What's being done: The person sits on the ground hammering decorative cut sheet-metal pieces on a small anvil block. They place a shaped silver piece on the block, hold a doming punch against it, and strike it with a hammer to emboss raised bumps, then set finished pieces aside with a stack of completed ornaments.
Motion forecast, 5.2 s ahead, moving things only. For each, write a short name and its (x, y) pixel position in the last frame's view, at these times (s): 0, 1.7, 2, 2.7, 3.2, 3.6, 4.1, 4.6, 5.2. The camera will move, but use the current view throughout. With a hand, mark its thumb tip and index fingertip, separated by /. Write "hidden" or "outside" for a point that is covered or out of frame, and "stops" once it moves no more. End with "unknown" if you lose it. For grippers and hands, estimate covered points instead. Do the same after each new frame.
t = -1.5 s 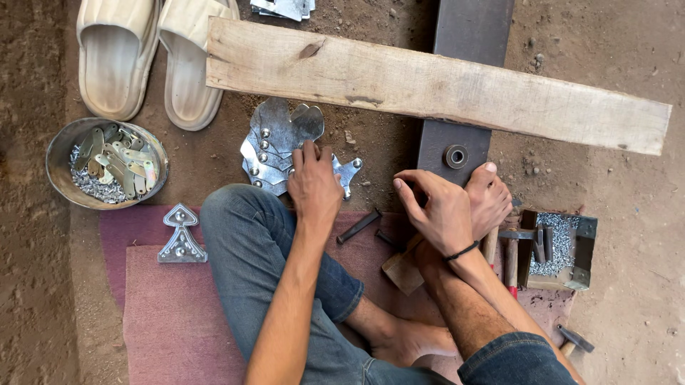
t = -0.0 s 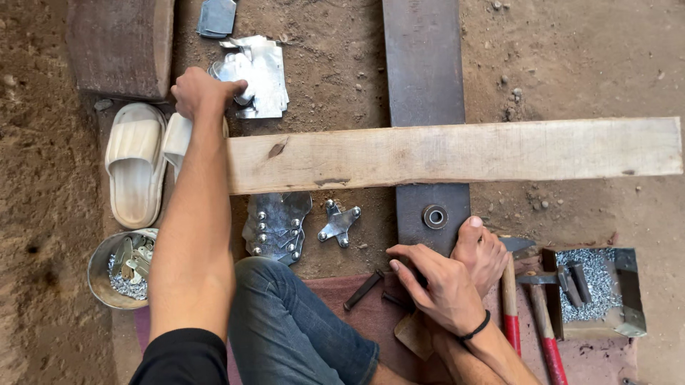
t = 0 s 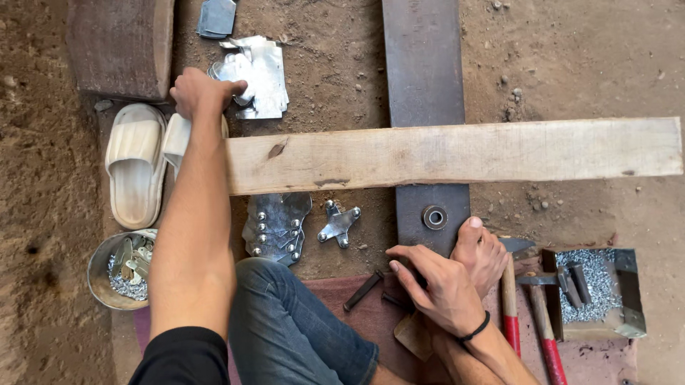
stack of large sheet-metal cutouts: (255, 77) outside (412, 5) (412, 5) (412, 5) (412, 5) (412, 5) (412, 5) hidden
shaped silver metal piece: hidden hidden outside outside (339, 202) (389, 236) (443, 209) (432, 218) (379, 235)
shaped silver metal piece: hidden hidden outside outside (344, 200) (389, 235) (359, 167) (360, 151) (360, 151)
large hammer with red grip: (510, 294) (510, 294) (510, 294) (510, 294) (510, 294) (510, 294) (510, 294) (510, 294) (509, 280)
left hand: (244, 85)/(205, 84) outside unknown
right hand: (397, 268)/(394, 252) (393, 279)/(388, 266) (479, 221)/(480, 221) (494, 249)/(497, 246) (438, 260)/(437, 226) (411, 251)/(411, 235) (454, 226)/(454, 221) (436, 229)/(441, 231) (508, 309)/(526, 301)

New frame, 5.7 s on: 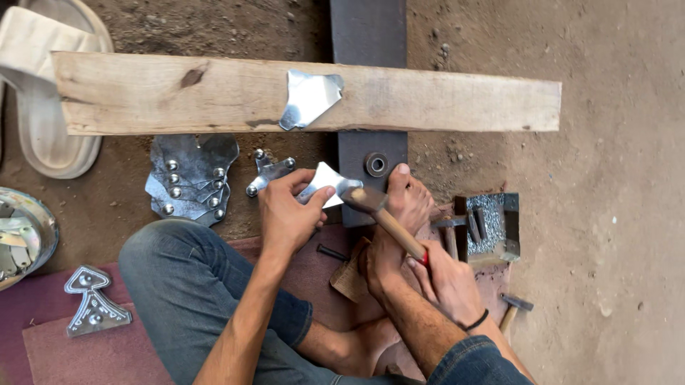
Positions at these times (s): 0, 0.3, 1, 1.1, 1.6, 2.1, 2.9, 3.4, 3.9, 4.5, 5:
shaped silver metal piece: (330, 186) (328, 185) (326, 186) (319, 179) (338, 205) (338, 205) (335, 189) (336, 189) (349, 184) (352, 131) (381, 120)
large hammer with red grip: (391, 225) (403, 234) (396, 223) (399, 225) (422, 223) (433, 241) (394, 230) (392, 228) (444, 220) (475, 253) (475, 253)
left hand: (330, 188)/(322, 176) (330, 187)/(321, 173) (329, 189)/(316, 167) (324, 185)/(310, 163) (328, 209)/(331, 188) (325, 205)/(326, 187) (328, 193)/(324, 178) (328, 194)/(323, 179) (344, 190)/(336, 176) (349, 140)/(339, 122) (361, 128)/(354, 112)
right hand: (423, 255)/(435, 237) (405, 251)/(414, 234) (414, 264)/(423, 248) (414, 266)/(421, 251) (412, 260)/(419, 250) (416, 260)/(425, 244) (397, 247)/(403, 236) (395, 244)/(401, 237) (446, 239)/(448, 237) (375, 171)/(395, 139) (380, 136)/(382, 142)

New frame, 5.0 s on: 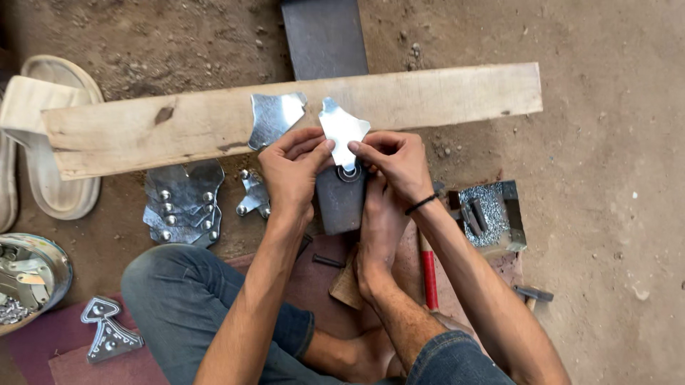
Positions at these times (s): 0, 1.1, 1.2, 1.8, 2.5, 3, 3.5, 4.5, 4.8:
shaped silver metal piece: (342, 132) (338, 142) (340, 140) (332, 139) (322, 152) stops
large hammer with red grip: (427, 262) (427, 262) (427, 262) (427, 262) (423, 224) (658, 318) (634, 294) (592, 249) (418, 195)
dark steel doming punch: (304, 245) (304, 245) (304, 245) (323, 161) (357, 155) (364, 154) (373, 156) (362, 118) (362, 110)
left hand: (331, 141)/(324, 127) (314, 164)/(304, 160) (297, 213)/(290, 210) (327, 181)/(328, 161) (354, 163)/(362, 137) (354, 167)/(367, 142) (356, 168)/(369, 144) (360, 134)/(363, 105) (362, 119)/(351, 79)
right hand: (353, 145)/(358, 151) (354, 152)/(361, 152) (353, 153)/(361, 151) (356, 152)/(362, 149) (425, 232)/(452, 212) (388, 199)/(391, 190) (385, 187)/(389, 180) (521, 296)/(503, 283) (431, 259)/(433, 263)

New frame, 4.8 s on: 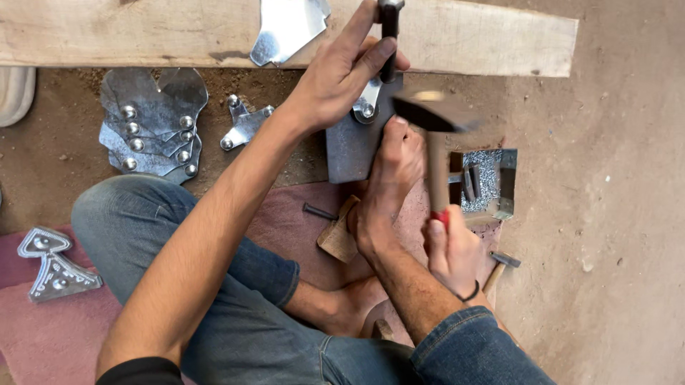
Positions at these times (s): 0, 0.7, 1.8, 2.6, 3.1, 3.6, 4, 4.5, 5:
shaped silver metal piece: (367, 94) (367, 94) (392, 84) (358, 68) (357, 71) (363, 67) (358, 62) stops
large hammer with red grip: (437, 150) (441, 169) (427, 213) (427, 213) (427, 213) (427, 213) (427, 213) (429, 186) hidden
dark steel doming punch: (389, 38) (386, 34) (370, 108) (310, 90) (309, 94) (354, 73) (368, 87) (380, 88) (390, 92)
left hand: (391, 48)/outside (386, 42)/outside (360, 85)/(357, 73) (349, 88)/(335, 97) (349, 91)/(336, 104) (358, 89)/(364, 66) (376, 102)/(379, 79) (382, 102)/(382, 79) (382, 110)/(391, 83)
right hand: (432, 220)/(430, 224) (433, 220)/(425, 217) (417, 104)/(407, 71) (379, 94)/(376, 80) (377, 97)/(376, 83) (376, 97)/(377, 87) (379, 100)/(378, 87) (410, 166)/(419, 155) (395, 129)/(398, 122)

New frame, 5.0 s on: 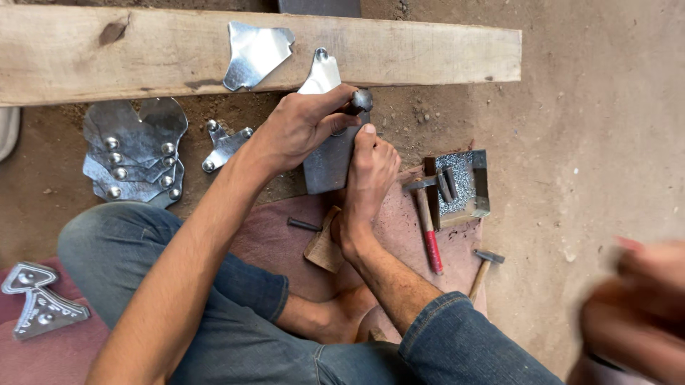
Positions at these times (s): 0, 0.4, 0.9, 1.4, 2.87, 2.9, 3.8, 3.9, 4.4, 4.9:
shaped silver metal piece: (321, 77) (321, 77) (321, 77) (321, 77) (321, 77) (321, 77) (321, 77) (321, 77) (282, 178) (131, 169)
large hammer with red grip: hidden hidden hidden hidden (498, 185) (479, 181) (414, 193) (401, 184) stops
dark steel doming punch: (356, 105) (354, 97) (364, 111) (368, 111) (352, 80) (352, 79) (297, 218) (279, 223) (276, 235) (276, 235)
left hand: (351, 122)/(356, 97) (356, 114)/(351, 101) (354, 128)/(357, 104) (356, 126)/(361, 101) (348, 60)/(363, 77) (347, 58)/(362, 78) (303, 216)/(300, 206) (286, 225)/(275, 215) (250, 174)/(269, 176) (126, 157)/(118, 144)
right hand: (367, 139)/(369, 132) (368, 139)/(361, 143) (361, 151)/(361, 149) (361, 150)/(366, 141) (426, 230)/(419, 228) (425, 229)/(418, 227) (406, 176)/(406, 173) (413, 150)/(410, 145) (309, 188)/(304, 184) (285, 218)/(293, 205)

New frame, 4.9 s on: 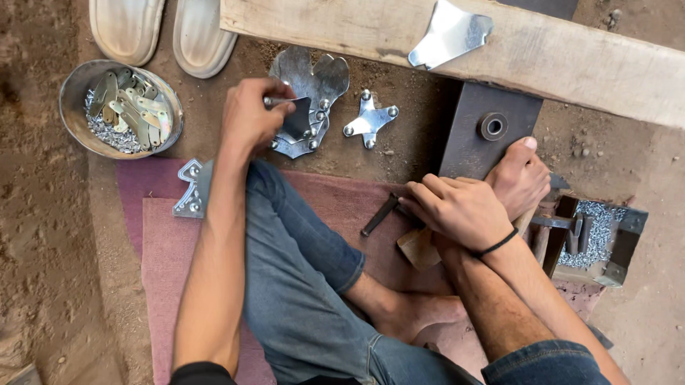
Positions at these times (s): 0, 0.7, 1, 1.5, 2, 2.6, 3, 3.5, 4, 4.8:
shaped silver metal piece: (293, 115) (373, 120) (388, 113) hidden hidden (397, 109) stops
shaped silver metal piece: (451, 34) (451, 34) (451, 34) (468, 31) (456, 114) (443, 149) (446, 141) (449, 143) (435, 146) (442, 165)
large hammer with red grip: (527, 219) (527, 219) (527, 219) (527, 219) (550, 213) (543, 218) (500, 205) (502, 219) (516, 222) (497, 193)
left hand: (291, 104)/(289, 92) (368, 119)/(365, 107) (378, 102)/(373, 92) (444, 52)/(426, 28) (435, 120)/(435, 102) (429, 154)/(417, 139) (431, 145)/(425, 125) (430, 147)/(423, 128) (424, 153)/(407, 110) (438, 160)/(437, 144)
right hand: (406, 204)/(418, 194) (411, 200)/(419, 191) (412, 201)/(421, 192) (473, 198)/(478, 190) (527, 209)/(523, 210) (516, 152)/(505, 166) (493, 169)/(491, 178) (479, 177)/(483, 182) (476, 170)/(485, 171) (510, 244)/(526, 237)

